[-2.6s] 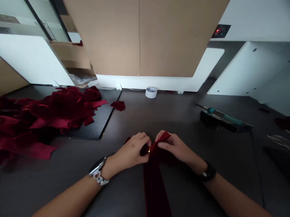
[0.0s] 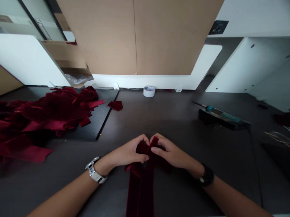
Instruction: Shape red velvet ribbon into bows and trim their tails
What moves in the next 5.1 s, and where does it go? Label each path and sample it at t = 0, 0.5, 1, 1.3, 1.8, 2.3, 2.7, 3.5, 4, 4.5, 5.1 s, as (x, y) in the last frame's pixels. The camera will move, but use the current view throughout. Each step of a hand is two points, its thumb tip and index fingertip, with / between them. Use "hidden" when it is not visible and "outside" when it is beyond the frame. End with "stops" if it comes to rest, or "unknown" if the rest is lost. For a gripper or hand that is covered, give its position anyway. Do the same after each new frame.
red velvet bow with notched tails: (146, 156) (147, 155) (148, 154) (151, 155) (156, 158) (157, 159) (159, 160) (156, 158) (146, 152) (147, 151) (148, 150)
left hand: (150, 159)/(148, 147) (149, 159)/(149, 146) (149, 153)/(149, 144) (149, 149)/(153, 140) (149, 153)/(155, 151) (151, 154)/(158, 152) (151, 155)/(155, 154) (147, 149)/(151, 149) (147, 145)/(145, 144) (150, 144)/(148, 144) (151, 146)/(144, 147)
right hand: (150, 148)/(149, 150) (150, 148)/(152, 147) (151, 145)/(149, 144) (153, 143)/(150, 142) (154, 146)/(152, 139) (155, 147)/(151, 138) (155, 150)/(151, 140) (156, 140)/(154, 135) (148, 171)/(149, 156) (152, 153)/(151, 155) (150, 145)/(153, 147)

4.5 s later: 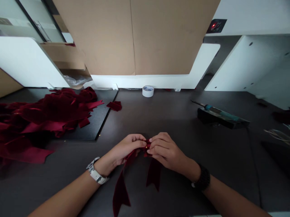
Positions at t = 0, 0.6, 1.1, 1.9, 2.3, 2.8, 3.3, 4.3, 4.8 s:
red velvet bow with notched tails: (145, 151) (146, 150) (147, 150) (148, 149) (149, 150) (148, 149) (144, 136) (138, 129) (138, 128)
left hand: (148, 144)/(147, 144) (149, 146)/(143, 147) (151, 146)/(145, 145) (150, 145)/(145, 148) (151, 145)/(148, 149) (149, 144)/(146, 144) (139, 133)/(135, 135) (132, 128)/(129, 131) (132, 128)/(129, 131)
right hand: (150, 153)/(150, 155) (149, 145)/(152, 147) (149, 145)/(151, 146) (150, 143)/(155, 145) (150, 143)/(155, 140) (150, 143)/(152, 142) (175, 130)/(181, 135) (205, 124)/(210, 134) unknown

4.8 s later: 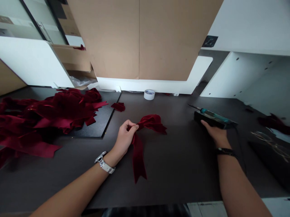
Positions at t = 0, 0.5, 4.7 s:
red velvet bow with notched tails: (143, 127) (142, 126) (133, 121)
left hand: (137, 126)/(135, 129) (136, 125)/(134, 128) (129, 120)/(127, 121)

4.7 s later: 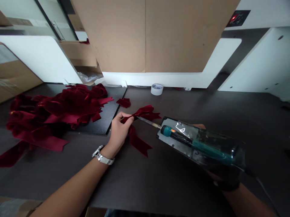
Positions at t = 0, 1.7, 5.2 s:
red velvet bow with notched tails: (138, 119) (159, 135) hidden
left hand: (133, 117)/(131, 119) (152, 141)/(152, 143) (11, 110)/outside

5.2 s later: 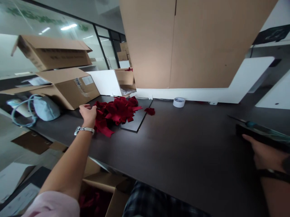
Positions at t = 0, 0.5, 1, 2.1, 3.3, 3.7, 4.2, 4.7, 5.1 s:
red velvet bow with gold tie: hidden hidden (97, 90) (188, 166) (168, 142) stops
short red velvet strip: (150, 111) (150, 111) (150, 111) (150, 111) (146, 105) (177, 132) stops

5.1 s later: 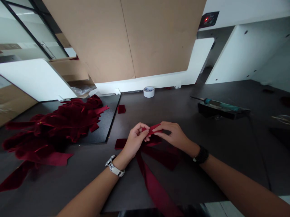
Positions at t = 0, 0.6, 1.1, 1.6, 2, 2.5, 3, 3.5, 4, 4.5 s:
short red velvet strip: (152, 130) (151, 128) (151, 127) (151, 127) (151, 127) (151, 128) (152, 127) (158, 129) (163, 132) (163, 129)
left hand: (150, 130)/(149, 130) (151, 132)/(147, 133) (149, 130)/(143, 130) (147, 128)/(141, 131) (147, 128)/(145, 126) (147, 127)/(145, 127) (147, 128)/(147, 126) (150, 130)/(150, 133) (154, 133)/(151, 134) (154, 132)/(155, 140)
right hand: (155, 133)/(152, 133) (155, 130)/(156, 131) (155, 129)/(155, 125) (156, 127)/(157, 128) (156, 126)/(156, 126) (157, 126)/(156, 126) (157, 125)/(158, 126) (150, 137)/(150, 124) (154, 130)/(146, 126) (156, 127)/(145, 124)

